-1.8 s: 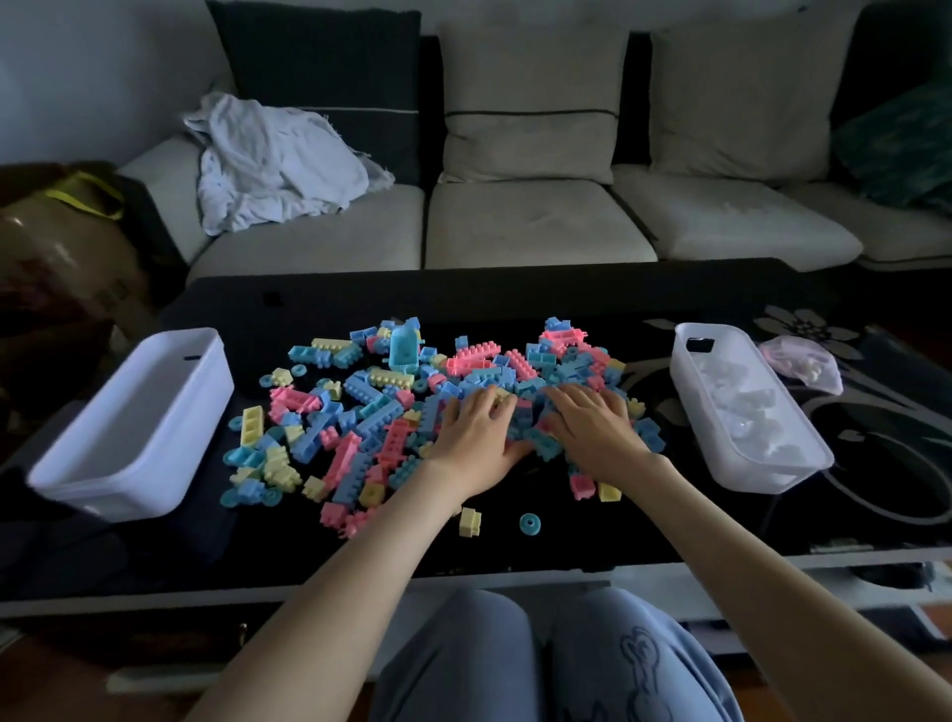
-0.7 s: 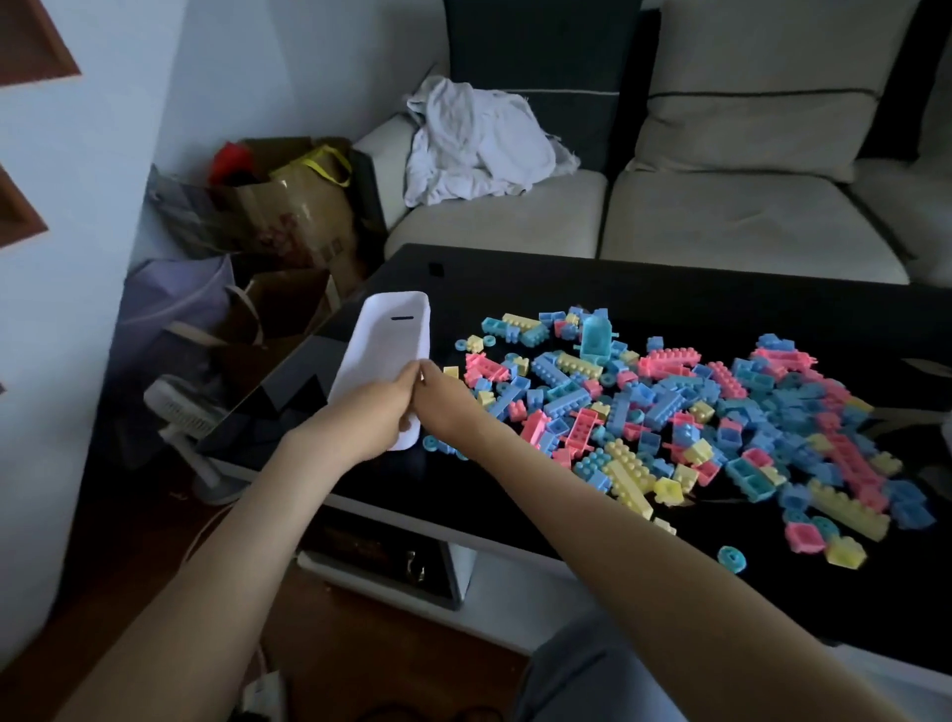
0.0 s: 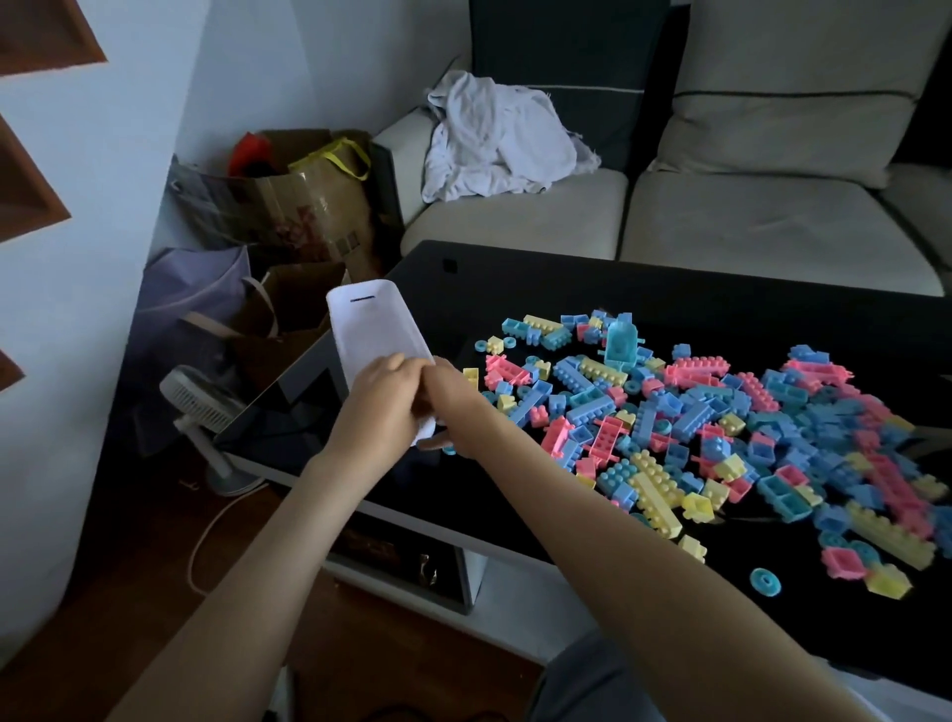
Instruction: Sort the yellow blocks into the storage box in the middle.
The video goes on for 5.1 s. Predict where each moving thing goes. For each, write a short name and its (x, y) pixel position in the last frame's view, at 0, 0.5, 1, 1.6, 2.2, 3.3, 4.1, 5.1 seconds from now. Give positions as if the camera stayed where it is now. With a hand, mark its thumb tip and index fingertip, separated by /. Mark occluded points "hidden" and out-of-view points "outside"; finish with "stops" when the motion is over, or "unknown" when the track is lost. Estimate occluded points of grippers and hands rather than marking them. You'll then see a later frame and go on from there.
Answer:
small white storage box: (378, 342) (398, 335) (418, 309) (442, 324) (415, 364) (403, 376) (403, 376) (410, 362)
large white storage box: (393, 377) (393, 377) (393, 377) (352, 381) (320, 384) (327, 380) stops
pair of long yellow blocks: (654, 493) (654, 493) (654, 493) (654, 493) (654, 493) (654, 493) (647, 462) (548, 365)
left hand: (420, 402)/(424, 355) (443, 406)/(405, 326) (445, 388)/(385, 337) (368, 361)/(337, 396) (406, 349)/(390, 321) (599, 486)/(602, 463) (575, 440)/(584, 435) (447, 385)/(443, 397)
right hand: (412, 387)/(406, 391) (457, 352)/(447, 384) (476, 335)/(457, 352) (492, 348)/(483, 359) (437, 403)/(428, 410) (633, 454)/(634, 439) (660, 483)/(640, 439) (553, 355)/(542, 355)

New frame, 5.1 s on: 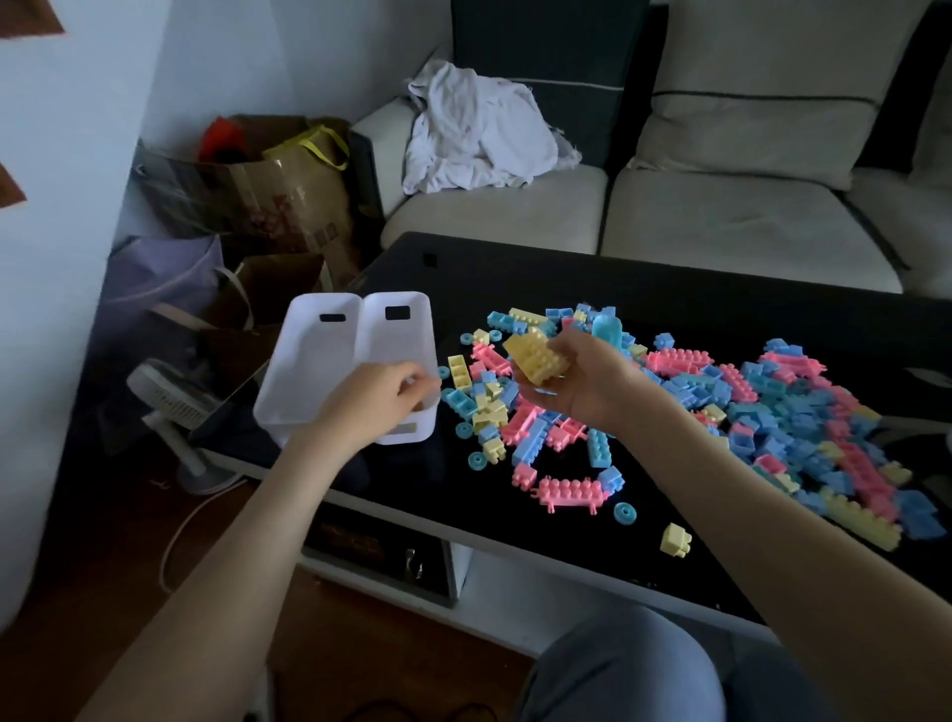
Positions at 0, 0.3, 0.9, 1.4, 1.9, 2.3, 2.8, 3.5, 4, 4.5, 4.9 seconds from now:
small white storage box: (396, 354) (410, 367) (414, 358) (408, 380) stops
pair of long yellow blocks: (535, 357) (462, 348) (428, 379) (428, 379) (428, 379) (428, 379) (428, 379) (428, 379) (428, 379) (428, 379) hidden
long yellow block: (860, 520) (860, 520) (860, 520) (860, 520) (860, 520) (860, 520) (897, 530) (857, 527) (636, 400) (470, 364) (441, 368)
left hand: (434, 377)/(430, 390) (452, 394)/(455, 415) (474, 404)/(471, 388) (639, 481)/(645, 472) (740, 511)/(701, 457) (760, 523)/(726, 464) (770, 491)/(745, 469) (782, 507)/(756, 495) (586, 407)/(572, 380) (447, 390)/(438, 383) (411, 409)/(408, 336)
right hand: (541, 347)/(530, 347) (456, 342)/(451, 345) (489, 371)/(476, 344) (663, 545)/(659, 491) (778, 478)/(781, 487) (832, 500)/(859, 506) (860, 495)/(891, 496) (847, 583)/(860, 572) (618, 401)/(619, 381) (452, 369)/(469, 358) (421, 383)/(421, 353)

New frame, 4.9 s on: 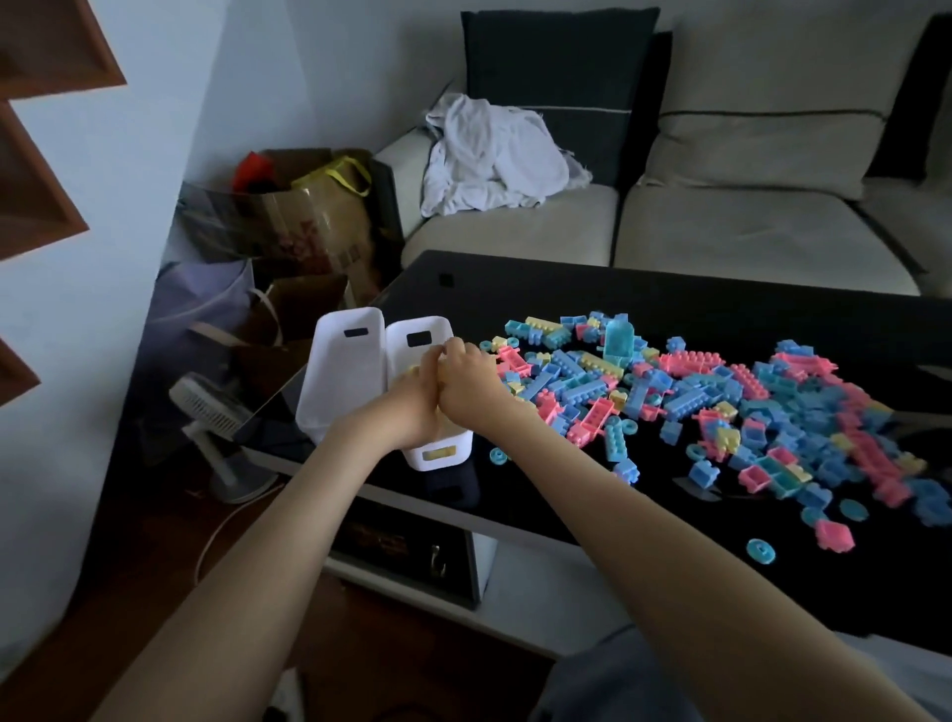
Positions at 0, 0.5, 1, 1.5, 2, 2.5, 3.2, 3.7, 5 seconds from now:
long yellow block: (463, 368) (432, 373) (432, 373) (432, 373) (432, 373) hidden hidden hidden hidden
left hand: (436, 407)/(433, 340) (497, 438)/(529, 368) (489, 458)/(513, 448) (521, 455)/(521, 434) (553, 390)/(527, 383) (446, 380)/(438, 381) (428, 390)/(430, 371) (444, 354)/(436, 348) (507, 396)/(510, 384)
right hand: (445, 382)/(445, 356) (513, 393)/(492, 367) (554, 412)/(525, 392) (555, 403)/(561, 417) (548, 390)/(550, 391) (527, 411)/(504, 405) (439, 408)/(426, 377) (506, 378)/(485, 358) (528, 406)/(535, 406)

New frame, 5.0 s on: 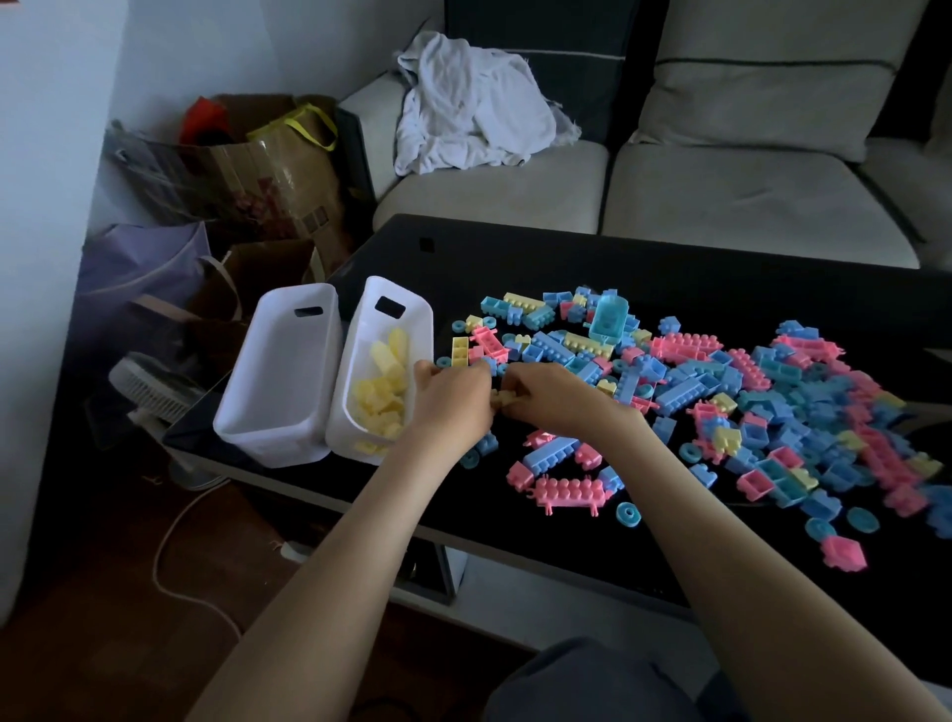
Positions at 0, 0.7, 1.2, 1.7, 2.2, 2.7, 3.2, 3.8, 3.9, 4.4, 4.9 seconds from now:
three-stud yellow block: (460, 351) (419, 363) hidden hidden hidden hidden hidden hidden hidden hidden hidden
small yellow block: hidden hidden hidden (474, 321) (472, 323) (469, 291) (487, 304) (497, 294) (497, 293) (381, 300) hidden
left hand: (481, 387)/(485, 373) (414, 347)/(419, 359) (401, 378)/(375, 391) (454, 344)/(477, 342) (457, 349)/(453, 360) (472, 300)/(457, 264) (469, 329)/(474, 297) (501, 329)/(481, 296) (499, 330)/(480, 298) (385, 330)/(357, 310) (421, 356)/(395, 353)
right hand: (504, 400)/(512, 399) (418, 372)/(430, 361) (420, 374)/(415, 342) (498, 386)/(454, 359) (549, 353)/(514, 321) (520, 344)/(516, 339) (515, 357)/(528, 351) (525, 346)/(522, 343) (528, 342)/(526, 340) (429, 332)/(429, 323) (482, 340)/(467, 327)

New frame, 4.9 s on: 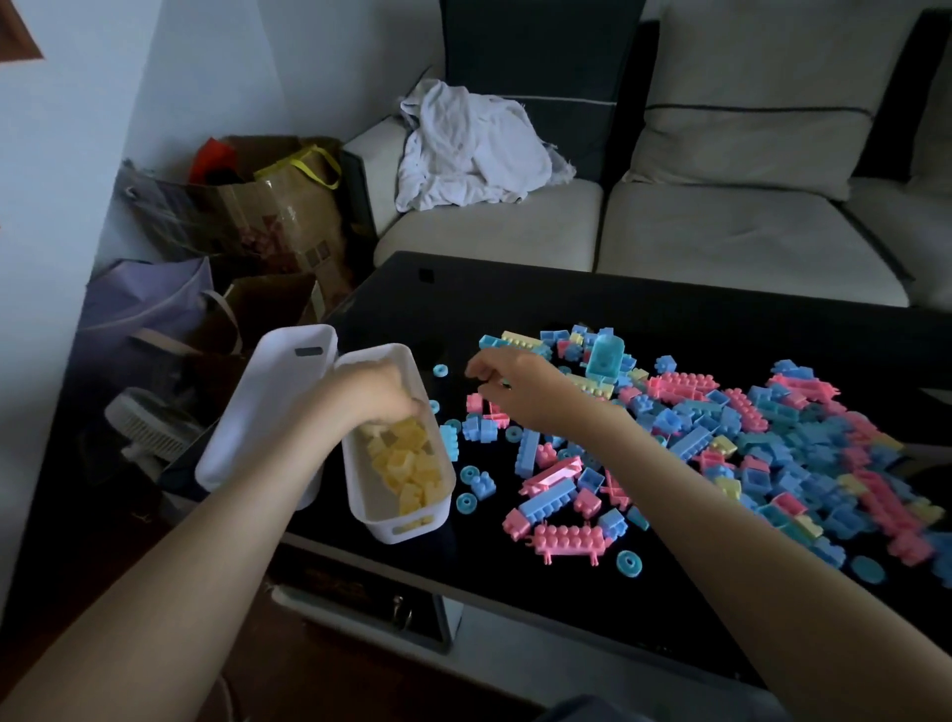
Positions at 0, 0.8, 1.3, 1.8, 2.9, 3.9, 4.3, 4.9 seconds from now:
long yellow block: (591, 387) (594, 391) (572, 340) (604, 318) (585, 313) (388, 426) hidden hidden
left hand: (419, 398)/(393, 394) (502, 344)/(514, 334) (524, 357)/(517, 356) (503, 350)/(528, 320) (528, 350)/(517, 338) (371, 401)/(379, 352) (379, 370)/(388, 359) (579, 332)/(626, 313)
right hand: (480, 383)/(465, 369) (563, 380)/(572, 379) (562, 346)/(571, 343) (596, 322)/(599, 314) (571, 330)/(573, 319) (386, 442)/(376, 406) (392, 442)/(382, 404) (644, 368)/(634, 359)

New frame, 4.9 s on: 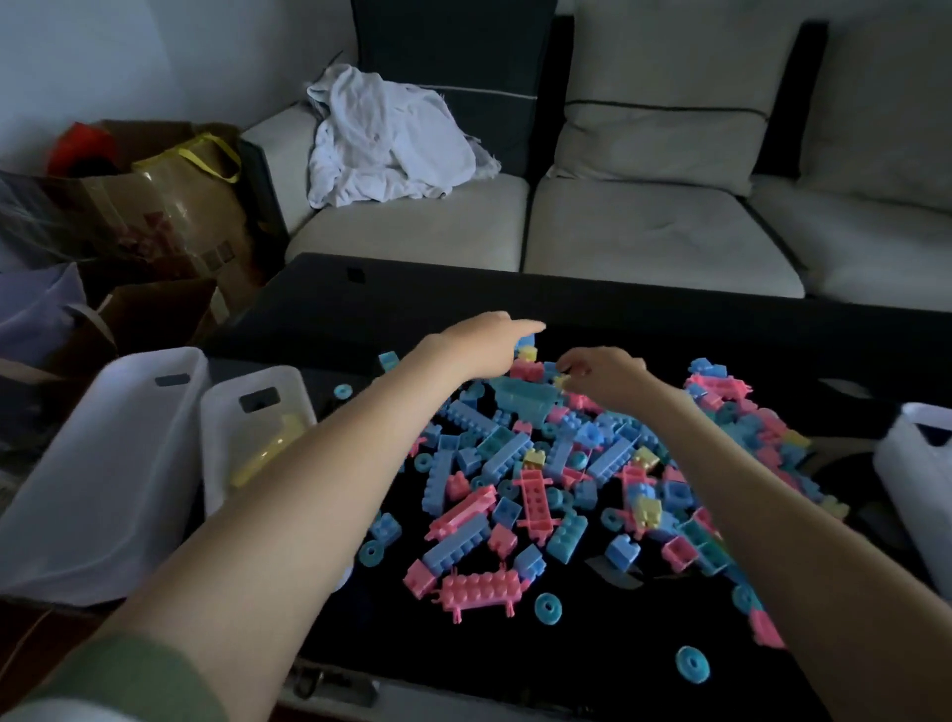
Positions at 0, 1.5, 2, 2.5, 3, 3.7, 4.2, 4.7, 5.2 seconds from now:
small yellow block: (646, 512) (646, 512) (646, 512) (644, 512) hidden hidden (345, 468) hidden hidden
left hand: (491, 342)/(541, 318) (548, 351)/(545, 347) (545, 354)/(534, 355) (541, 448)/(539, 436) (521, 443)/(521, 444) (521, 427)/(503, 418) (300, 439)/(284, 443) (281, 496)/(295, 467) (309, 453)/(336, 399)
right hand: (563, 377)/(554, 366) (617, 351)/(617, 338) (589, 421)/(574, 427) (621, 526)/(650, 494) (613, 491)/(650, 488) (627, 455)/(624, 439) (333, 478)/(329, 466) (293, 504)/(283, 475) (331, 483)/(320, 465)

